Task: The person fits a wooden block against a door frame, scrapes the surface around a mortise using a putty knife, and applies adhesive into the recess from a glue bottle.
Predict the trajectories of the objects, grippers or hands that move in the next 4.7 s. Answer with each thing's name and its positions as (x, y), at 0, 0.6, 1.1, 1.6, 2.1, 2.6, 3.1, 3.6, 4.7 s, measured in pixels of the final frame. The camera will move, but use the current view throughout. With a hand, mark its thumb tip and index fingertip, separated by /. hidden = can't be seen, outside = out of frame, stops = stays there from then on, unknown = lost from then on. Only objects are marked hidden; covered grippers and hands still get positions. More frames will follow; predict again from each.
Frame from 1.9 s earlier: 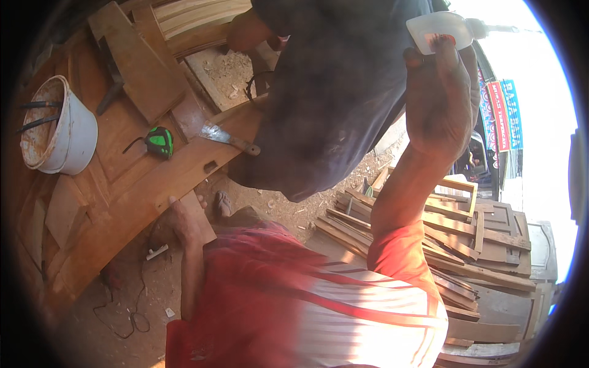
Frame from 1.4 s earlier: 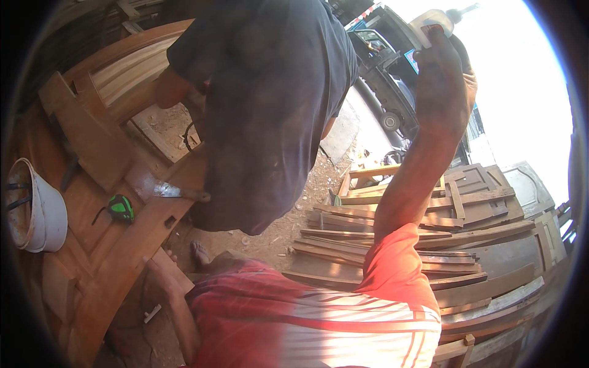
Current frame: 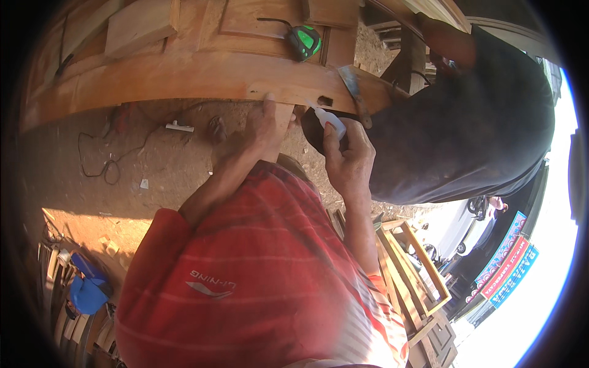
small white glue bottle with red label: (331, 123) (316, 118) (313, 118) (312, 117) (342, 110) (329, 103) (316, 91) stops
thin translucent glue nozzle tip: (313, 104) hidden hidden hidden (346, 77) (345, 79) (328, 87) (330, 91) (334, 88)
left hand: (270, 95)/(286, 107) (271, 94)/(288, 104) (272, 93)/(288, 104) (272, 92)/(286, 103) (272, 92)/(289, 104) (270, 91)/(289, 103) (269, 94)/(288, 105) (261, 92)/(282, 105) (252, 89)/(285, 105)
right hand: (330, 129)/(336, 121) (315, 122)/(321, 115) (311, 121)/(316, 116) (310, 121)/(315, 116) (342, 117)/(339, 110) (324, 110)/(325, 105) (310, 98)/(316, 93) (308, 96)/(316, 95) (310, 96)/(316, 98)

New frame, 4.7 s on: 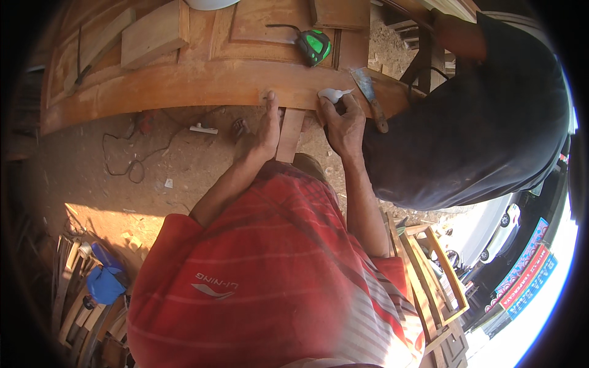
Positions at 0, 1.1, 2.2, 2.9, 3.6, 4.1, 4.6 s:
small white glue bottle with red label: (331, 96) (244, 112) (226, 133) (236, 222) (260, 238) (272, 252) (228, 182)
thin translucent glue nozzle tip: (348, 91) (265, 91) (260, 110) (276, 174) (292, 236) (322, 253) (386, 253)
left hand: (266, 94)/(301, 109) (253, 111)/(249, 105) (238, 138)/(243, 131) (242, 225)/(244, 208) (267, 243)/(275, 236) (282, 256)/(277, 243) (219, 182)/(235, 179)
right hand: (323, 100)/(331, 102) (263, 105)/(269, 100) (248, 116)/(251, 123) (257, 222)/(267, 219) (292, 244)/(291, 239) (297, 255)/(293, 256) (362, 250)/(351, 222)

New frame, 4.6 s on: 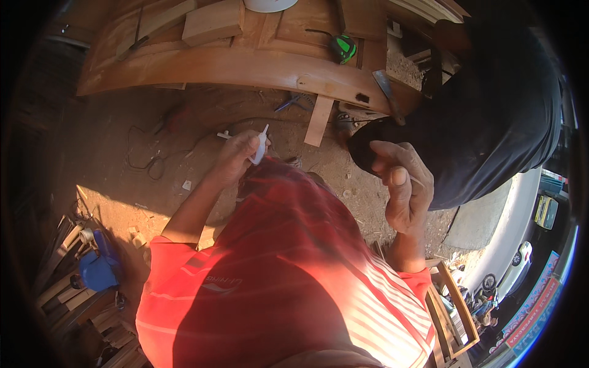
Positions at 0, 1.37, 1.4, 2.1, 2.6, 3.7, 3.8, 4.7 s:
small white glue bottle: hidden hidden hidden hidden outside (362, 131) (358, 130) (352, 113)
thin translucent glue nozzle tip: (415, 180) hidden hidden hidden hidden (408, 129) (404, 133) (386, 109)
left hand: (252, 144)/(266, 149) outside outside outside outside (367, 132)/(367, 125) (363, 132)/(364, 126) (356, 121)/(361, 113)
right hand: (391, 172)/(379, 154) (331, 164)/(336, 163) (329, 161)/(334, 159) (306, 110)/(319, 117) (324, 111)/(332, 121) (397, 136)/(400, 130) (393, 138)/(398, 132) (398, 112)/(398, 106)

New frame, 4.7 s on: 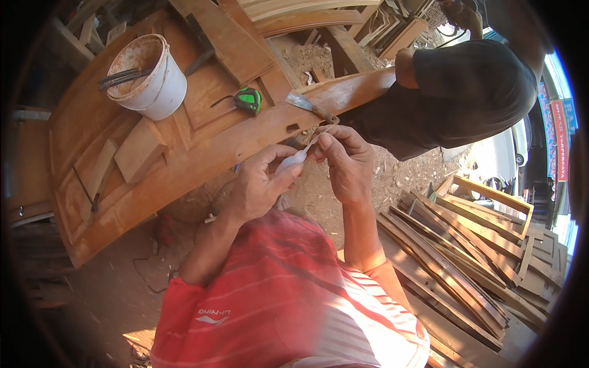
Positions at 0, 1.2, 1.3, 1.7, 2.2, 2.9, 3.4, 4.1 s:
small white glue bottle: (291, 163) (273, 163) (268, 167) (239, 148) (320, 149) (314, 176) (304, 167) (305, 157)
thin translucent glue nozzle tip: (313, 142) (295, 151) (290, 155) (254, 117) (325, 114) (305, 152) (294, 144) (283, 147)
left hand: (298, 168)/(298, 156) (285, 169)/(277, 154) (281, 171)/(272, 156) (247, 150)/(252, 140) (232, 158)/(238, 156) (274, 158)/(282, 159) stops
right hand: (323, 138)/(320, 131) (299, 147)/(300, 146) (295, 151)/(297, 149) (267, 156)/(269, 127) (310, 161)/(307, 145) (308, 182)/(307, 174) (300, 173)/(300, 165) (298, 158)/(303, 156)

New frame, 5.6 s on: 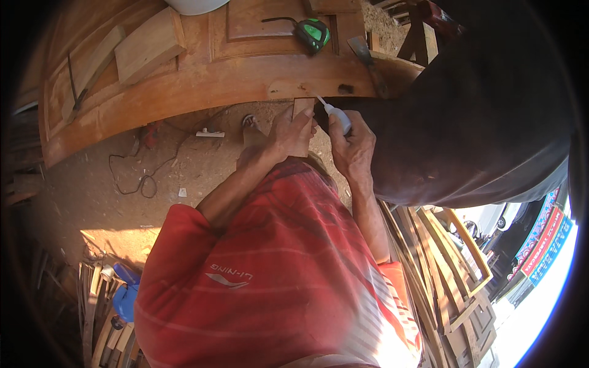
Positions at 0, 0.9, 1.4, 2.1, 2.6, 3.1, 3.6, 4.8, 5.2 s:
small white glue bottle: (339, 120) (335, 119) (341, 122) (339, 119) (339, 119) (338, 114) (338, 114) (331, 109) (336, 110)
right hand: (335, 118)/(337, 117) (331, 116)/(333, 117) (335, 117)/(339, 118) (334, 117)/(337, 117) (333, 116)/(337, 117) (333, 112)/(336, 112) (331, 110)/(336, 110) (326, 107)/(330, 107) (331, 107)/(336, 108)

